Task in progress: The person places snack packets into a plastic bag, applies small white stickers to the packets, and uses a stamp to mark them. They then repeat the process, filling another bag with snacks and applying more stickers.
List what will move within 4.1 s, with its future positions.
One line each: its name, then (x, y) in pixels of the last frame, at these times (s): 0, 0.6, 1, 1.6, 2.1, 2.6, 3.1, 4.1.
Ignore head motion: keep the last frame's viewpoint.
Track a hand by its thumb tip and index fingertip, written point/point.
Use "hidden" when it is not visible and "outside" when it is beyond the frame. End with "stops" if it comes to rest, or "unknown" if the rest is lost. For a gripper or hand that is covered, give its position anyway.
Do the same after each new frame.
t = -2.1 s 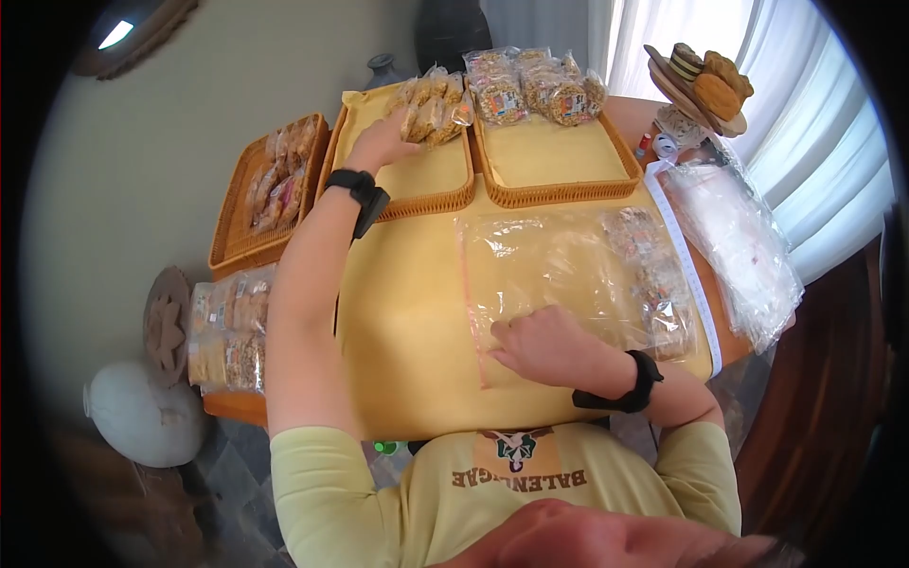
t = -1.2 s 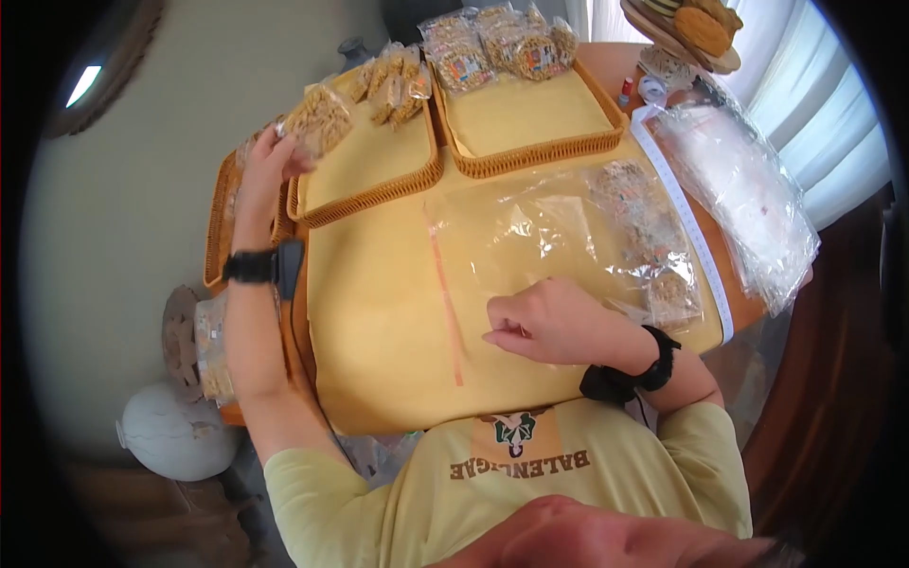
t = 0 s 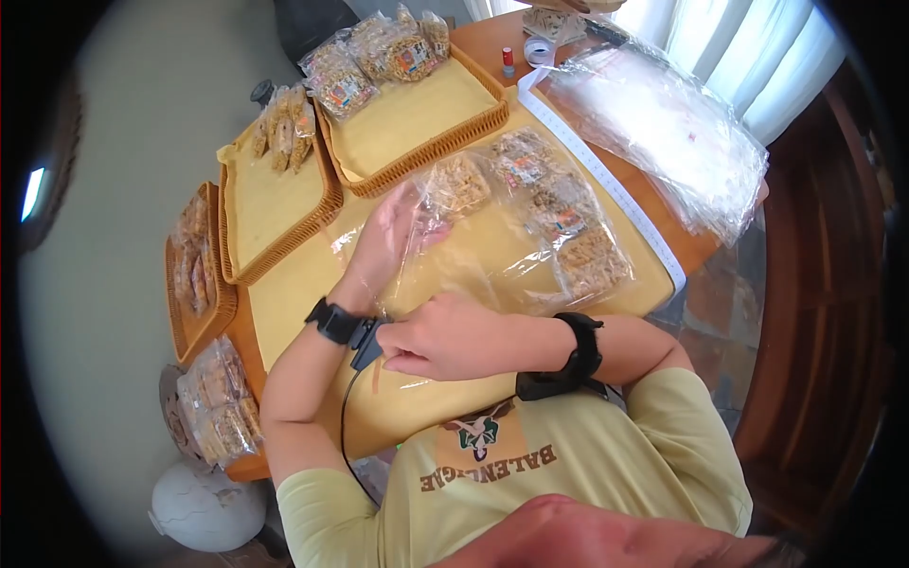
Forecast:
clear plastic bag: (490, 248) (456, 255) (435, 263) (470, 250) (438, 258) (443, 257) (453, 259) (480, 251)
yellow snack packet: (454, 187) (479, 179) stops
brown snack packet with barcode: hidden hidden hidden hidden hidden (188, 300) (321, 327) (471, 255)
left hand: (417, 200)/(430, 189) (435, 240)/(457, 210) (311, 288)/(324, 267) (279, 163)/(270, 137) (174, 274)/(163, 268) (171, 288)/(169, 295) (281, 306)/(288, 311) (452, 276)/(466, 260)
right hand: (393, 364)/(406, 346) (400, 356)/(413, 343) (398, 355)/(406, 347) (408, 355)/(413, 347) (410, 354)/(413, 344) (408, 343)/(415, 336) (406, 355)/(412, 345) (404, 364)/(405, 353)

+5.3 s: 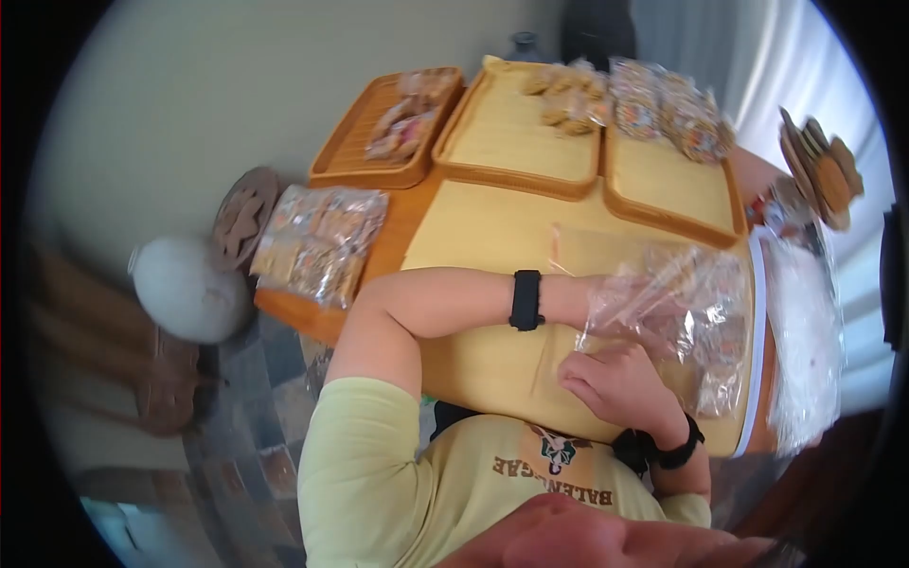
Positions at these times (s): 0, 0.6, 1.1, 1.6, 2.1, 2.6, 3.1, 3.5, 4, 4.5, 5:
clear plastic bag: (646, 319) (628, 319) (642, 319) (636, 317) (633, 309) (634, 311) (631, 317) (630, 320) (648, 321) (672, 328) (678, 332)
brown snack packet with barcode: (675, 315) (666, 335) stops
snack packet with pink label: hidden hidden hidden hidden hidden hidden hidden hidden (478, 248) (584, 336) (614, 298)
left hand: (636, 338)/(671, 350) (386, 110)/(383, 99) (391, 114)/(381, 104) (387, 130)/(399, 107) (393, 129)/(388, 121) (390, 134)/(394, 115) (395, 137)/(394, 113) (383, 127)/(380, 111) (459, 236)/(467, 207) (578, 330)/(591, 319) (602, 289)/(608, 268)

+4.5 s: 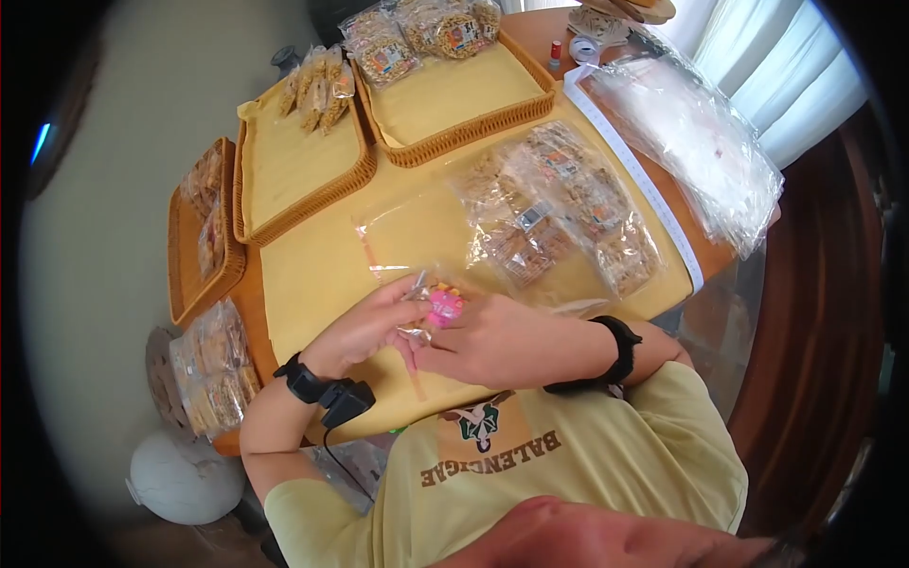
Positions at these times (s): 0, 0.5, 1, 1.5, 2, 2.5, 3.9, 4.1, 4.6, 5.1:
clear plastic bag: (514, 241) (528, 238) (527, 237) (533, 231) (535, 234) (538, 234) (545, 234) (536, 232) (527, 235) (528, 232)
yellow snack packet: (486, 185) (486, 185) (486, 185) (486, 185) (513, 180) (514, 180) (505, 180) stops
snack packet with pink label: (442, 304) (461, 248) (479, 283) stops
left hand: (429, 306)/(444, 280) (423, 253)/(420, 228) (420, 284)/(426, 236) (453, 239)/(494, 208) (470, 236)/(482, 224) (454, 248)/(500, 221) (502, 289)/(543, 240) (489, 271)/(521, 225) (455, 260)/(494, 218) (463, 242)/(497, 204)
right hand: (450, 359)/(444, 348) (453, 370)/(448, 358) (458, 370)/(456, 358) (458, 370)/(457, 359) (455, 370)/(449, 358) (457, 377)/(452, 365) (461, 389)/(452, 372) (463, 384)/(452, 368) (462, 389)/(442, 363) (467, 379)/(459, 361)

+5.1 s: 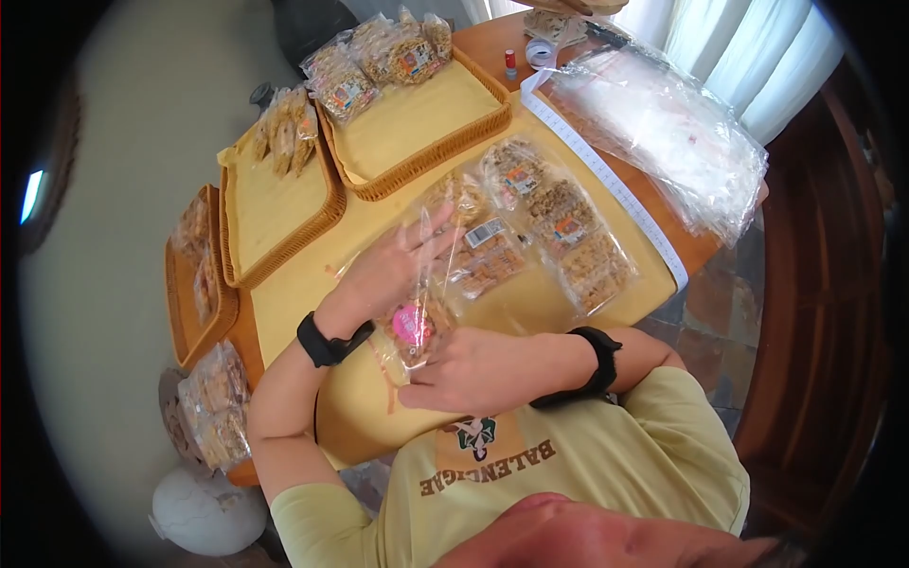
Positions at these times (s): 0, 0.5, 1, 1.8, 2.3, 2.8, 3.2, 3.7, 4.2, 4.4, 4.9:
clear plastic bag: (486, 256) (462, 278) (472, 279) (483, 280) (490, 277) (488, 280) (490, 271) (483, 274) (486, 276) (486, 278) (496, 288)
yellow snack packet: (463, 202) (450, 216) stops
snack packet with pink label: (415, 325) (396, 343) (424, 342) (472, 346) (487, 347) (517, 336) (523, 318) (511, 327) (527, 322) (529, 325) (551, 311)
left hand: (431, 269)/(459, 229) (391, 363)/(415, 298) (409, 333)/(423, 312) (438, 358)/(465, 324) (447, 363)/(477, 329) (514, 368)/(535, 303) (525, 348)/(519, 277) (488, 359)/(503, 299) (475, 344)/(517, 324) (480, 348)/(516, 328) (506, 326)/(543, 292)
right hand: (439, 405)/(428, 388) (437, 400)/(433, 390) (439, 401)/(433, 393) (432, 415)/(432, 410) (428, 426)/(429, 418) (425, 441)/(421, 426) (438, 440)/(430, 432) (483, 400)/(459, 391) (493, 393)/(483, 380) (499, 395)/(491, 382) (513, 407)/(503, 400)

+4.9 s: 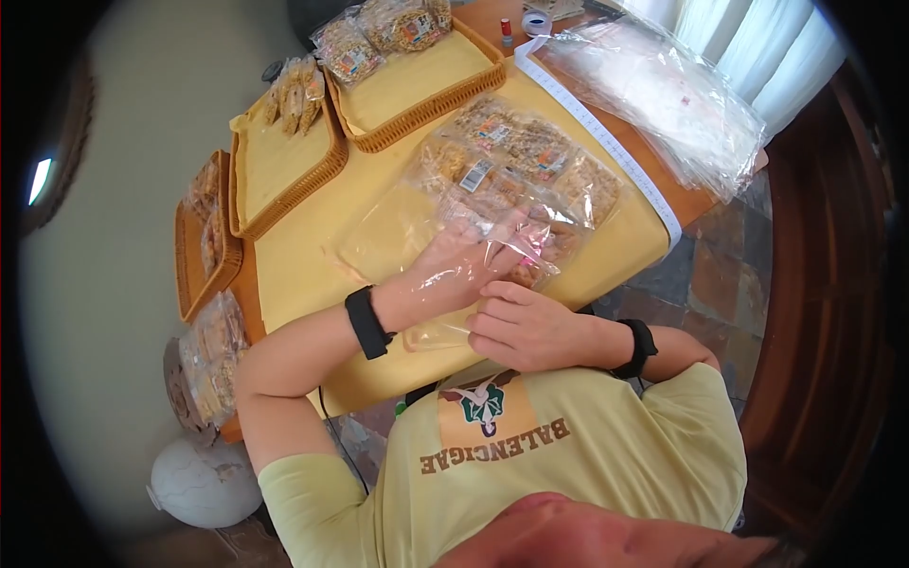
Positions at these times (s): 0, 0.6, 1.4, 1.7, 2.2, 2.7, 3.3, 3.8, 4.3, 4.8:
clear plastic bag: (480, 220) (486, 233) (495, 243) (488, 244) (504, 249) (514, 256) (503, 268) (503, 247) stops
yellow snack packet: (446, 162) (446, 162) (442, 200) (424, 214) (438, 233) (442, 253) (429, 283) (436, 282) stops
brown snack packet with barcode: (480, 196) (480, 196) (480, 196) (480, 196) (501, 244) (508, 251) (495, 287) (503, 278) stops
snack packet with pink label: (537, 248) (557, 250) (557, 250) (556, 254) (572, 255) (570, 253) (565, 287) (571, 282) stops
left hand: (494, 267)/(530, 232) (363, 359)/(388, 325) (451, 251)/(475, 196) (367, 262)/(386, 212) (397, 301)/(435, 274) (403, 344)/(425, 315) (400, 353)/(404, 347) (399, 280)/(402, 310) (404, 304)/(432, 277) (402, 331)/(448, 284)
right hand: (496, 344)/(486, 335) (552, 354)/(541, 331) (542, 347)/(522, 335) (541, 325)/(518, 306) (568, 322)/(552, 293) (618, 285)/(581, 272) (617, 322)/(589, 315) (610, 262)/(610, 280) (608, 257)/(613, 236) (611, 293)/(581, 264)

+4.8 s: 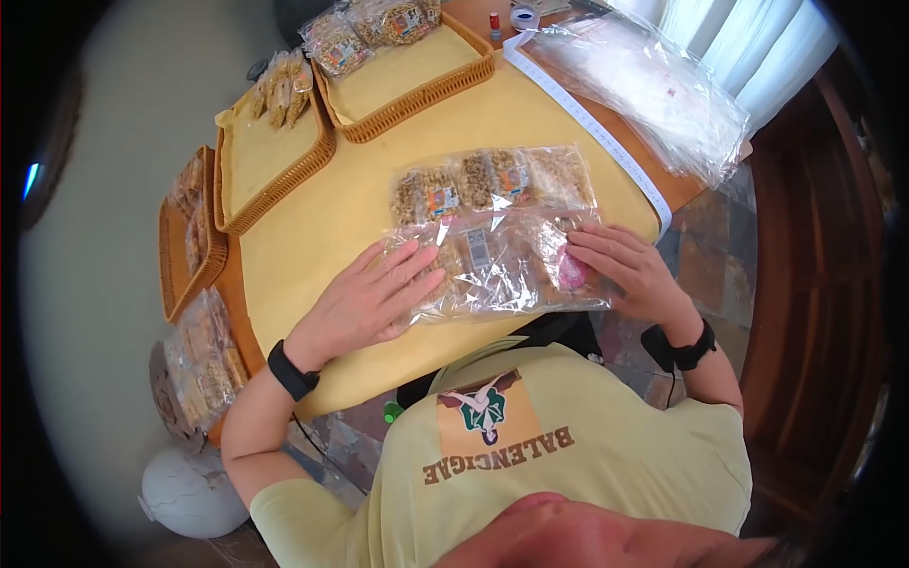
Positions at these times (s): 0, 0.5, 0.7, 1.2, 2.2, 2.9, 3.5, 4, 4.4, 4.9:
clear plastic bag: (497, 231) (499, 219) (501, 205) (410, 221) stops
yellow snack packet: (433, 266) (411, 248) (401, 241) (319, 217) (335, 208) stops
brown snack packet with barcode: (493, 263) (484, 217) (480, 199) (470, 153) (449, 159) stops
snack packet with pink label: (567, 261) (498, 227) (469, 214) (398, 183) (390, 183) stops
white sticker strip: (594, 128) (594, 128) (594, 128) (594, 128) (604, 136) (511, 188) (503, 178) (537, 180) (497, 121) (497, 121)
small white sticker: hidden hidden hidden hidden hidden hidden (513, 266) (556, 210) (410, 235) (373, 231)
left hand: (393, 321)/(440, 270) (408, 285)/(428, 231) (404, 264)/(407, 213) (310, 221)/(315, 202) (478, 318)/(494, 298) (512, 282)/(517, 268) (506, 281)/(506, 271) (519, 327)/(528, 296) (390, 252)/(377, 228) (357, 239)/(357, 218)
right hand: (604, 278)/(574, 247) (593, 237)/(581, 217) (612, 195)/(604, 176) (477, 120)/(473, 150) (667, 237)/(664, 238) (524, 307)/(507, 306) (519, 277)/(514, 251) (570, 219)/(563, 204) (434, 234)/(436, 226) (370, 222)/(388, 233)

